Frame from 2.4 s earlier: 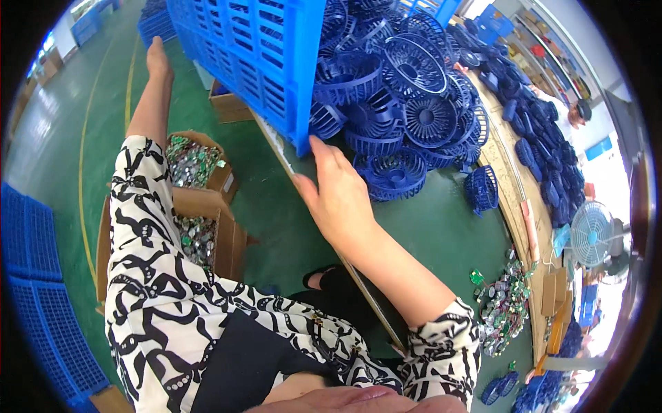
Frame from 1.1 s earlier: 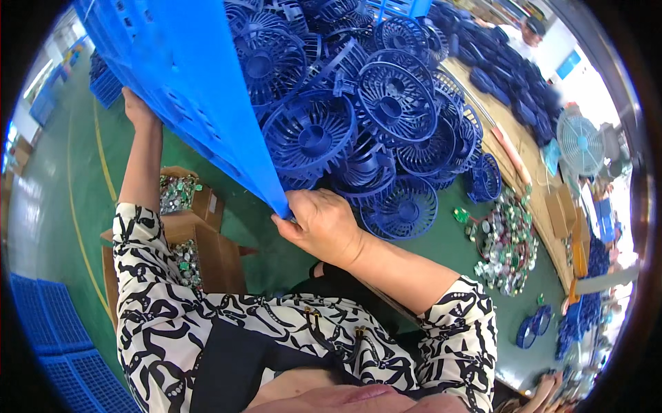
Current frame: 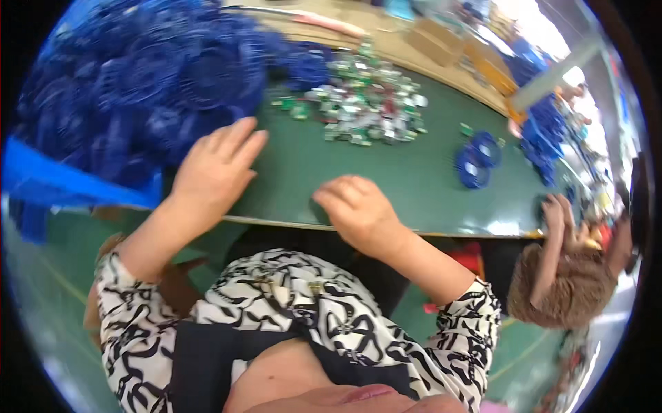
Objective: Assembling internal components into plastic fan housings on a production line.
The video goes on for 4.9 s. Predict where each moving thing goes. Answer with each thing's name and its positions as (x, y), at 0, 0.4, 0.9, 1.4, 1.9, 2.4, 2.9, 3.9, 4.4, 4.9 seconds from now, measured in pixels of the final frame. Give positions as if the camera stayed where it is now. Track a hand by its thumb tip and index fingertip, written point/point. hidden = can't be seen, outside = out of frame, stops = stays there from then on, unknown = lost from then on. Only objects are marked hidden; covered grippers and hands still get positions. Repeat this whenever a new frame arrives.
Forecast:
blue round fan housing: hidden (309, 157) (315, 129) (297, 121) stops
blue round fan housing: hidden hidden hidden (303, 78) (356, 187) (366, 177) (381, 195) (389, 218) (391, 218) (398, 214)
blue fan housing with motor fitted: (473, 167) (493, 161) (497, 150) (497, 150) (497, 150) (497, 150) hidden hidden hidden hidden
small motor wired to green circuit board: hidden hidden hidden hidden hidden hidden (462, 121) (450, 168) (450, 191) (430, 203)
left hand: (245, 175)/(268, 138) (322, 215)/(350, 201) (304, 145)/(334, 109) (307, 114)/(307, 104) (336, 227)/(349, 217) (349, 210)/(370, 179) (347, 210)/(375, 196) (345, 219)/(366, 203) (348, 221)/(367, 204) (356, 219)/(371, 202)
right hand: (325, 219)/(310, 203) (452, 155)/(452, 143) (395, 104)/(400, 88) (421, 105)/(420, 105) (402, 80)/(400, 72) (404, 86)/(405, 81) (483, 117)/(481, 116) (465, 156)/(467, 150) (446, 194)/(450, 185) (421, 215)/(430, 198)

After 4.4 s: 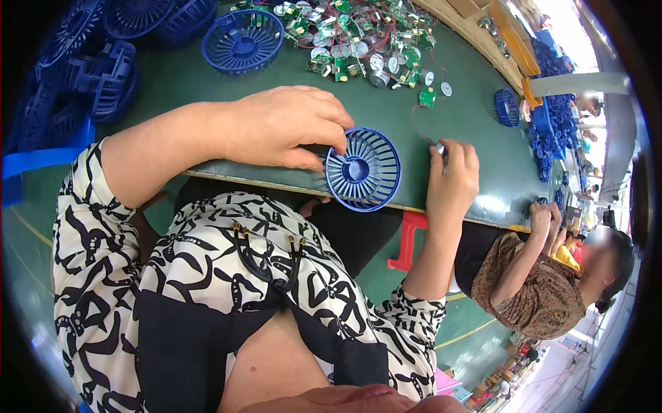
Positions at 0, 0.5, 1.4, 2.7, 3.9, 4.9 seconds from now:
blue round fan housing: (243, 41) (243, 41) (243, 41) (243, 41) (330, 135) (334, 130)
blue round fan housing: (362, 169) (372, 165) (376, 168) (478, 158) (507, 171) (507, 171)
small motor wired to green circuit board: (440, 150) (414, 163) (370, 169) (478, 157) (509, 173) (509, 173)
left hand: (305, 168)/(332, 149) (317, 166)/(337, 149) (317, 170)/(336, 153) (221, 80)/(230, 52) (289, 161)/(297, 153) (292, 162)/(312, 125)
right hand: (433, 151)/(442, 143) (399, 174)/(415, 157) (380, 207)/(399, 175) (462, 164)/(479, 151) (483, 72)/(480, 77) (478, 75)/(473, 75)

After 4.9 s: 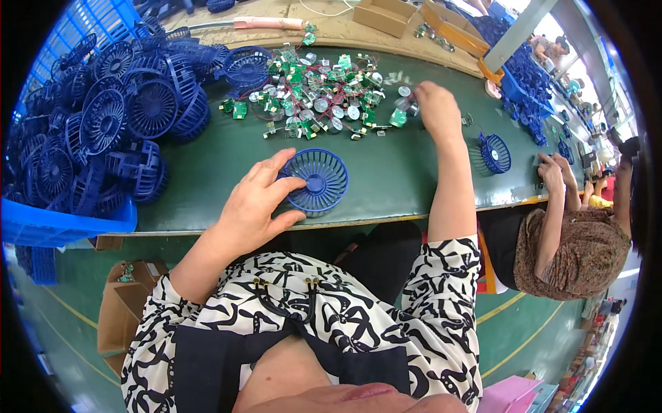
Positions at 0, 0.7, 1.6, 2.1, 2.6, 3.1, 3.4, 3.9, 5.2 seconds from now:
blue round fan housing: (313, 182) (329, 192) (342, 215) (339, 209) (338, 213) (345, 210) (389, 183) (474, 157) (463, 156)
small motor wired to green circuit board: hidden (438, 99) (406, 173) (361, 198) (339, 213) (336, 210) (386, 183) (473, 155) (463, 157)
left hand: (294, 217)/(298, 184) (295, 217)/(303, 191) (297, 223)/(305, 212) (295, 218)/(304, 207) (299, 224)/(305, 213) (302, 226)/(308, 211) (224, 140)/(219, 121) (197, 81)/(198, 55) (299, 228)/(322, 210)
right hand: (426, 83)/(424, 85) (447, 100)/(445, 103) (408, 173)/(410, 157) (359, 206)/(366, 187) (336, 229)/(339, 207) (342, 248)/(333, 214) (384, 218)/(385, 186) (464, 168)/(471, 155) (369, 182)/(368, 162)

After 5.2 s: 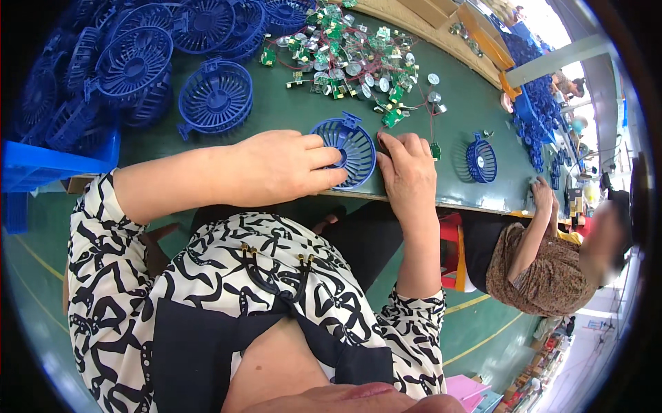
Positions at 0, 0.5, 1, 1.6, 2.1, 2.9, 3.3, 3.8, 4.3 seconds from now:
blue round fan housing: (341, 153) (343, 160) (354, 167) (360, 176) (360, 175) (378, 166) (480, 161) (483, 160) (487, 158)
blue round fan housing: (216, 95) (216, 95) (216, 95) (216, 95) (216, 95) (216, 95) (238, 85) (276, 86) (353, 144)
blue round fan housing: (215, 112) (215, 112) (215, 112) (215, 112) (215, 112) (215, 112) (252, 118) (295, 127) (247, 103)
small motor wired to green circuit board: (385, 141) (409, 158) (413, 168) (363, 175) (360, 174) (373, 165) (480, 159) (482, 158) (486, 156)
small motor wired to green circuit board: hidden hidden hidden hidden hidden hidden hidden (437, 110) (424, 152)
left hand: (306, 191)/(334, 177) (293, 172)/(315, 156) (304, 168)/(329, 154) (311, 181)/(329, 168) (312, 181)/(326, 168) (288, 154)/(301, 132) (246, 122)/(262, 100) (282, 143)/(306, 118) (349, 201)/(372, 183)
right hand: (381, 158)/(386, 138) (397, 164)/(406, 146) (404, 175)/(413, 163) (356, 188)/(360, 167) (357, 188)/(360, 166) (368, 200)/(373, 168) (463, 164)/(476, 154) (467, 108)/(468, 109) (450, 130)/(451, 129)

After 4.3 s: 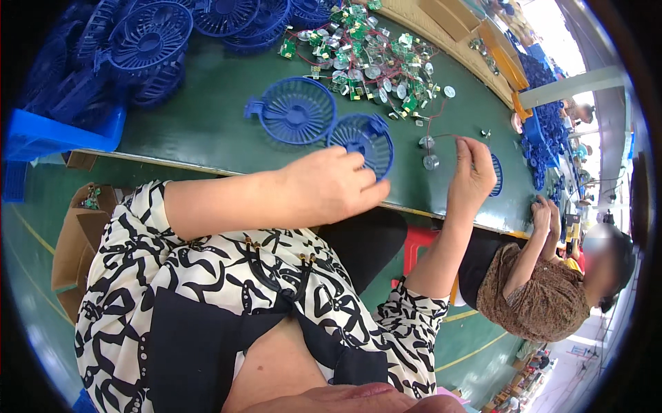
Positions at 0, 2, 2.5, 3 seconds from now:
blue round fan housing: (361, 148) (378, 183) (378, 179) (446, 168)
small motor wired to green circuit board: (430, 162) (379, 186) (377, 180) (447, 169)
left hand: (350, 206)/(376, 190) (341, 194)/(352, 182) (341, 194)/(351, 181) (347, 245)/(368, 245)
right hand: (459, 143)/(460, 142) (376, 202)/(383, 181) (367, 215)/(386, 175) (422, 194)/(438, 172)

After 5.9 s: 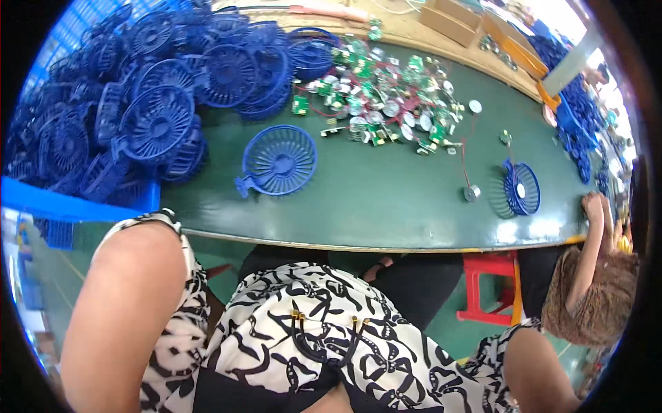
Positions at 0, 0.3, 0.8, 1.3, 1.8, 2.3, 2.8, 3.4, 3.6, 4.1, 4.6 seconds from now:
blue round fan housing: (279, 161) (279, 161) (342, 199) (365, 224) (366, 230) (362, 231) (363, 226) (504, 168) (479, 179) (496, 162) (517, 155)
small motor wired to green circuit board: (472, 193) (472, 193) (513, 175) (432, 232) (372, 238) (361, 231) (349, 221) (501, 169) (479, 181) (499, 163) (518, 159)
right hand: (564, 341)/(573, 341) (476, 218)/(490, 189) (497, 180)/(503, 167) (429, 240)/(438, 222) (381, 249)/(388, 225) (371, 247)/(370, 222) (358, 277)/(361, 228) (477, 201)/(482, 174) (472, 207)/(478, 188) (492, 188)/(498, 171) (505, 181)/(509, 169)

